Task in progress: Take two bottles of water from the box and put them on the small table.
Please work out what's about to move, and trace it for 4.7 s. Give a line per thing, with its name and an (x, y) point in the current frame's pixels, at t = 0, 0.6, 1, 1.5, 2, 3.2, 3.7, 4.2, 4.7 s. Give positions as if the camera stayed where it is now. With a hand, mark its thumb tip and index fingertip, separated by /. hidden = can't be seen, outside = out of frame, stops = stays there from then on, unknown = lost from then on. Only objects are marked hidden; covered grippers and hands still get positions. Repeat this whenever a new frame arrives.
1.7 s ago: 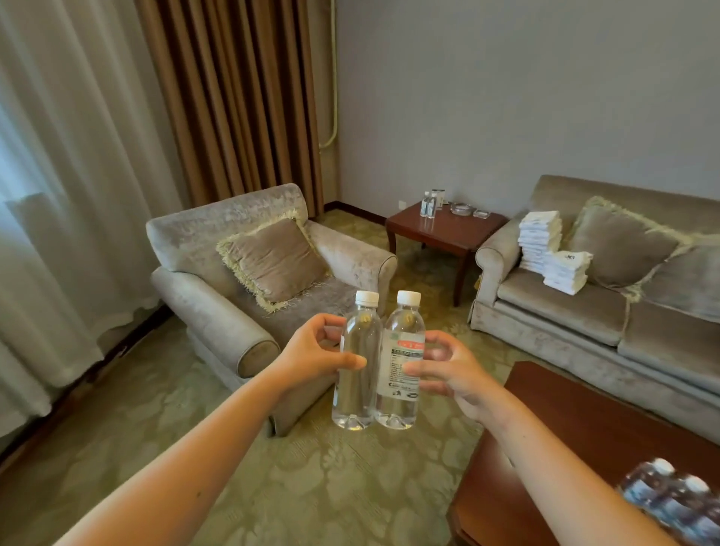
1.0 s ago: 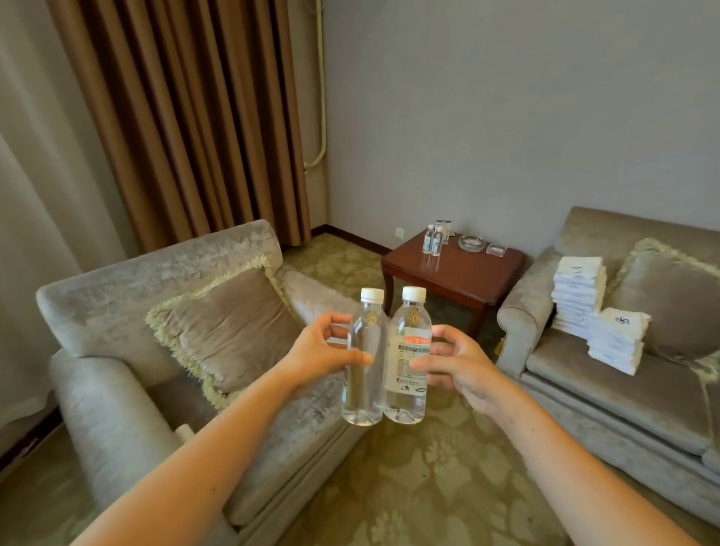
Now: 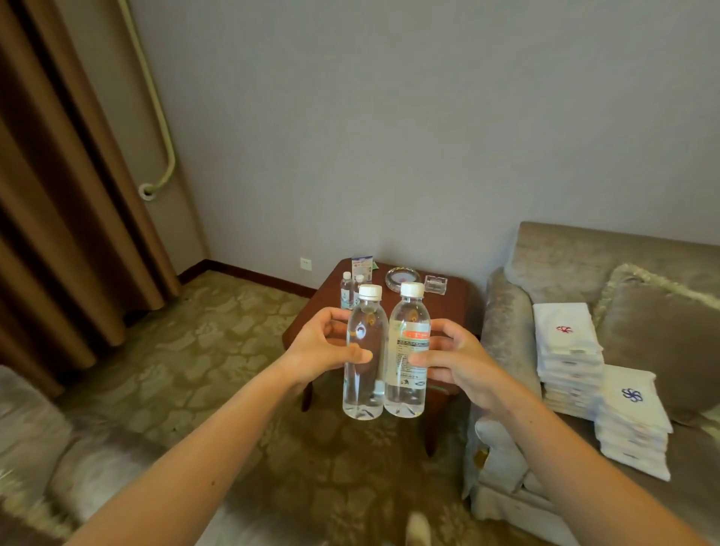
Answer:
clear water bottle with white cap: (366, 356) (404, 263) (398, 290) (392, 300) (388, 302) (372, 299) stops
clear water bottle with white cap: (407, 353) (425, 261) (415, 291) (407, 302) (404, 303) (388, 300) stops
left hand: (370, 355)/(356, 321) (407, 259)/(400, 243) (401, 293)/(395, 277) (398, 306)/(387, 291) (390, 288)/(389, 275) (378, 282)/(379, 277) stops
right hand: (410, 363)/(414, 334) (427, 260)/(429, 247) (415, 296)/(418, 282) (402, 310)/(411, 297) (401, 296)/(404, 285) (386, 286)/(389, 283) (386, 289)/(387, 280) stops

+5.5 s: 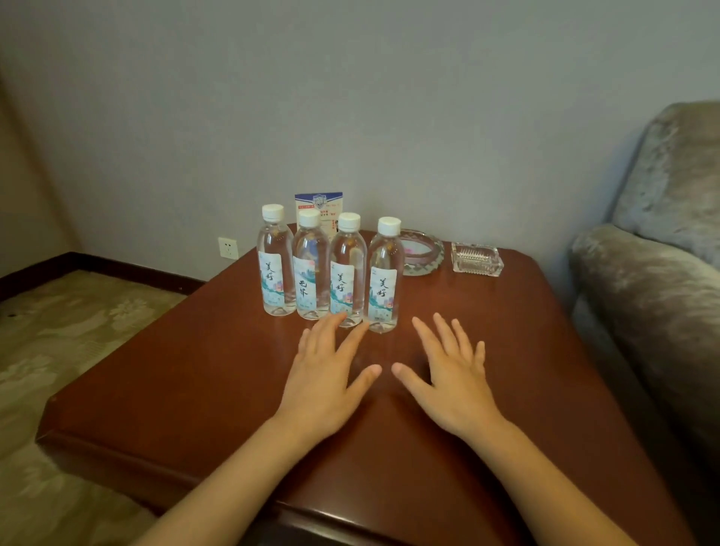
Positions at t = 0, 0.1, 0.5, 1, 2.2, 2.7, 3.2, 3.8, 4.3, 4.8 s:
left hand: (378, 363)/(365, 316) (378, 373)/(362, 330) (378, 380)/(360, 342) (374, 382)/(355, 352) outside unknown
right hand: (395, 360)/(415, 312) (394, 368)/(412, 323) (391, 377)/(404, 343) (395, 380)/(407, 350) unknown

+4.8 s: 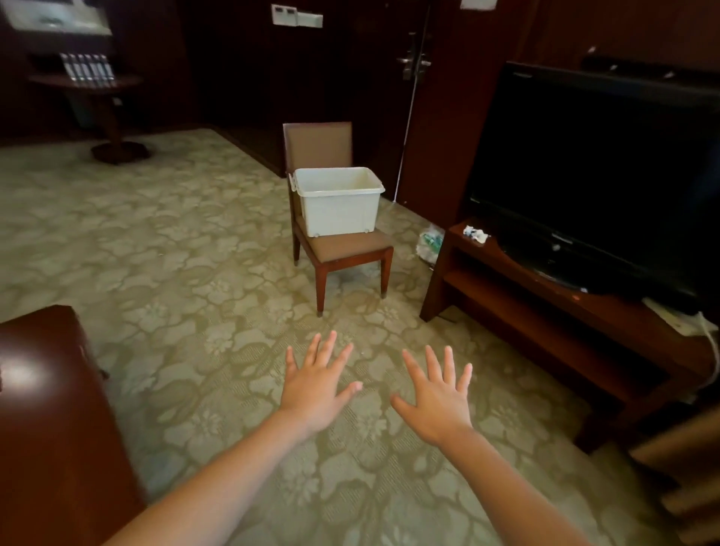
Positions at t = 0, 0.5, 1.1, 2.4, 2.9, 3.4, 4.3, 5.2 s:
clear water bottle with white cap: hidden hidden hidden (311, 214) (311, 214) (317, 215) (322, 217) (327, 165)
clear water bottle with white cap: hidden hidden hidden (324, 220) (324, 220) (331, 220) (332, 222) (338, 164)
left hand: (362, 378)/(351, 337) (375, 269)/(364, 250) (363, 198)/(353, 189) (327, 192)/(319, 193) (323, 213)/(311, 211) (320, 215)/(312, 214) (326, 216)/(321, 216) (330, 160)/(325, 164)
right hand: (390, 387)/(407, 344) (391, 270)/(398, 246) (377, 196)/(380, 182) (339, 186)/(340, 185) (332, 211)/(332, 212) (333, 214)/(333, 216) (329, 215)/(334, 218) (335, 158)/(338, 161)

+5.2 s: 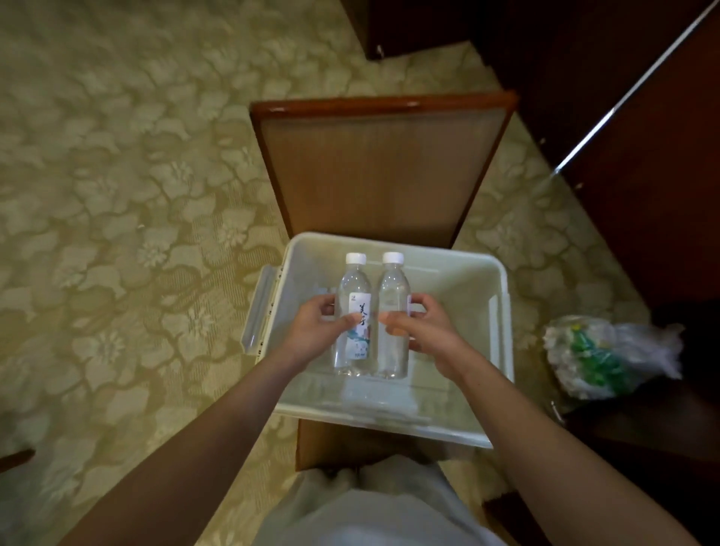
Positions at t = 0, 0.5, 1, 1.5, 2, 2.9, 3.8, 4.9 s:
clear water bottle with white cap: (353, 317) (321, 348) outside outside hidden hidden hidden hidden
clear water bottle with white cap: (393, 317) (366, 325) (229, 542) outside hidden hidden hidden hidden
left hand: (361, 315)/(350, 304) (328, 350)/(311, 331) outside outside unknown
right hand: (379, 319)/(397, 303) (380, 324)/(364, 312) outside outside unknown

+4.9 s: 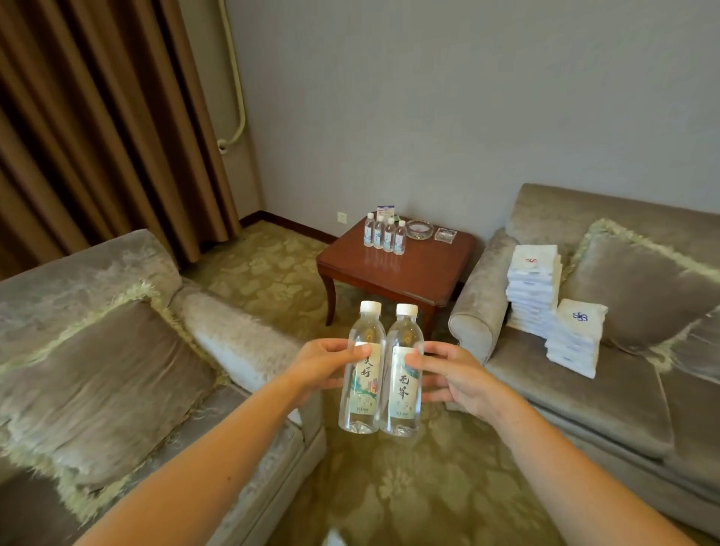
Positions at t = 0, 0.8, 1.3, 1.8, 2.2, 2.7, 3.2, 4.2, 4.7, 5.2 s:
clear water bottle with white cap: (363, 369) (412, 215) (429, 193) (424, 227) (420, 241) (419, 245) (418, 245) (410, 241) stops
clear water bottle with white cap: (403, 373) (432, 218) (443, 201) (437, 232) (431, 245) (430, 248) (429, 248) (420, 243) stops
left hand: (372, 351)/(371, 353) (416, 204)/(415, 208) (431, 191)/(430, 187) (425, 227)/(426, 220) (421, 241)/(422, 235) (420, 244)/(422, 240) (423, 235)/(424, 224) (414, 228)/(418, 222) stops
right hand: (402, 362)/(406, 348) (432, 213)/(435, 210) (443, 197)/(446, 197) (436, 232)/(440, 227) (431, 246)/(435, 238) (429, 249)/(434, 242) (430, 240)/(435, 233) (420, 233)/(423, 229) stops

